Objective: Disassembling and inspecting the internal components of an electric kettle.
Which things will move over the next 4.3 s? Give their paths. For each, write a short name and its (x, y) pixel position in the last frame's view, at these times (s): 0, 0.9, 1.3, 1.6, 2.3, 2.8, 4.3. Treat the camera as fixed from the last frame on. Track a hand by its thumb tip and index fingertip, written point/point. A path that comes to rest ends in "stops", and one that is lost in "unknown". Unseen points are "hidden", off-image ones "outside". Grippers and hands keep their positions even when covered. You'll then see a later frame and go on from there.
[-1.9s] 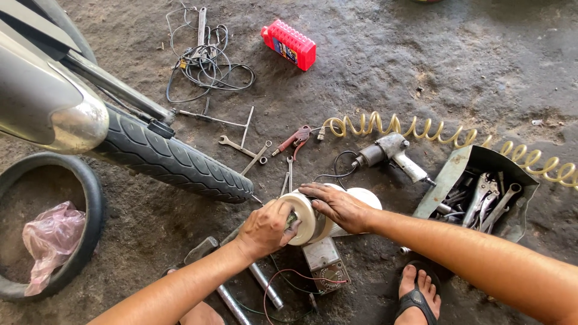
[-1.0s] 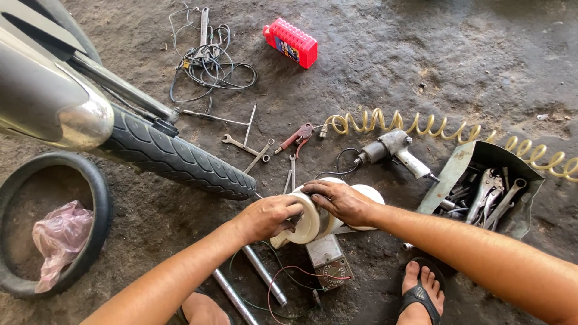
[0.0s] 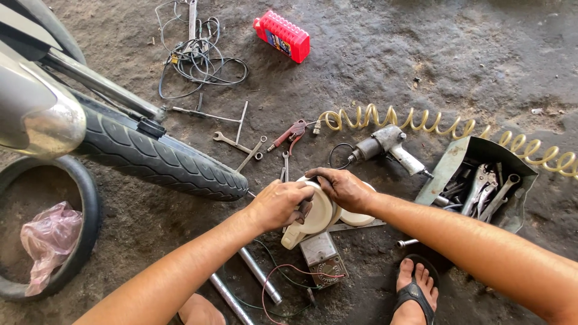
round cream kettle lid with blue underside: (310, 209) (310, 209) (312, 210) (310, 207) (308, 208) (310, 206) (301, 196)
left hand: (301, 217)/(309, 198) (300, 217)/(311, 190) (299, 219)/(312, 193) (296, 221)/(308, 191) (309, 204)/(303, 181) (312, 213)/(304, 182) (299, 202)/(296, 185)
right hand: (317, 180)/(309, 174) (317, 177)/(309, 173) (315, 181)/(308, 176) (314, 177)/(309, 175) (311, 177)/(307, 174) (316, 173)/(311, 173) (313, 169)/(314, 171)

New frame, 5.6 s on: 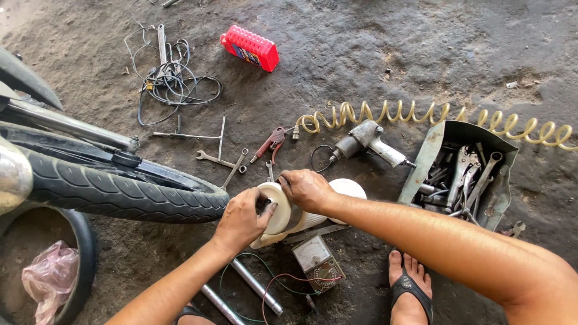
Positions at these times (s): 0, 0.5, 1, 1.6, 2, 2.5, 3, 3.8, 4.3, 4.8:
round cream kettle lid with blue underside: (272, 208) (269, 206) (268, 209) (268, 209) (267, 211) (280, 210) (279, 208) (281, 215) (280, 214) (276, 209)
left hand: (275, 206)/(264, 198) (273, 202)/(261, 201) (272, 204)/(259, 206) (264, 199)/(260, 206) (261, 199)/(256, 206) (286, 216)/(265, 202) (285, 216)/(265, 201) (289, 220)/(269, 212) (289, 217)/(267, 215) (284, 203)/(263, 213)

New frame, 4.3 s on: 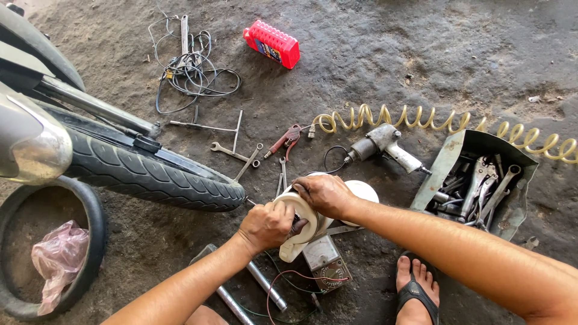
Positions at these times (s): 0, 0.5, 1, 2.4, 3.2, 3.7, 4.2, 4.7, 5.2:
left hand: (304, 221)/(282, 217) (300, 206)/(278, 215) (300, 214)/(282, 209) (284, 224)/(295, 209) (284, 229)/(296, 221) (300, 219)/(285, 216) (293, 222)/(281, 204) (293, 227)/(285, 209) (291, 228)/(287, 210)

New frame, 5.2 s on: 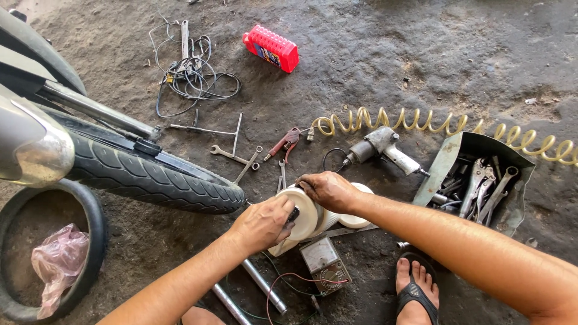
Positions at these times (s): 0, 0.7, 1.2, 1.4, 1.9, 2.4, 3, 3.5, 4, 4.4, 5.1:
cream electric kettle body: (322, 218) (322, 217) (321, 218) (324, 219) (324, 218) (324, 220) (326, 222) (326, 221) (305, 217) (304, 215) (308, 220)
round cream kettle lid with blue underside: (295, 214) (296, 217) (296, 216) (298, 217) (297, 216) (298, 218) (301, 223) (302, 221) (284, 241) (273, 231) (288, 223)
left hand: (292, 227)/(288, 210) (301, 219)/(286, 215) (302, 219)/(287, 212) (303, 221)/(288, 212) (292, 227)/(287, 217) (287, 228)/(290, 219) (295, 235)/(302, 224) (293, 239)/(303, 227) (281, 268)/(288, 259) (257, 270)/(256, 261) (289, 231)/(282, 212)
right hand: (300, 186)/(298, 185) (299, 188)/(296, 185) (300, 188)/(297, 184) (300, 188)/(298, 185) (301, 187)/(298, 185) (297, 191)/(298, 190) (297, 193)/(294, 191) (301, 190)/(298, 188) (305, 191)/(301, 188) (307, 190)/(310, 189) (304, 204)/(310, 201)

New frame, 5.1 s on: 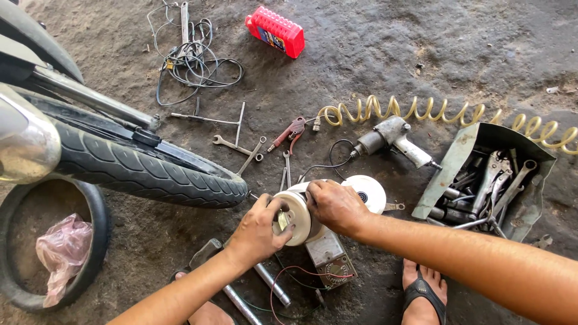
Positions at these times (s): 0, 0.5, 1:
round cream kettle lid with blue underside: (291, 218) (270, 226) (240, 241)
left hand: (292, 227)/(285, 207) (268, 234)/(261, 212) (227, 240)/(244, 219)
right hand: (308, 198)/(313, 194) (321, 192)/(330, 190) (327, 218)/(336, 212)

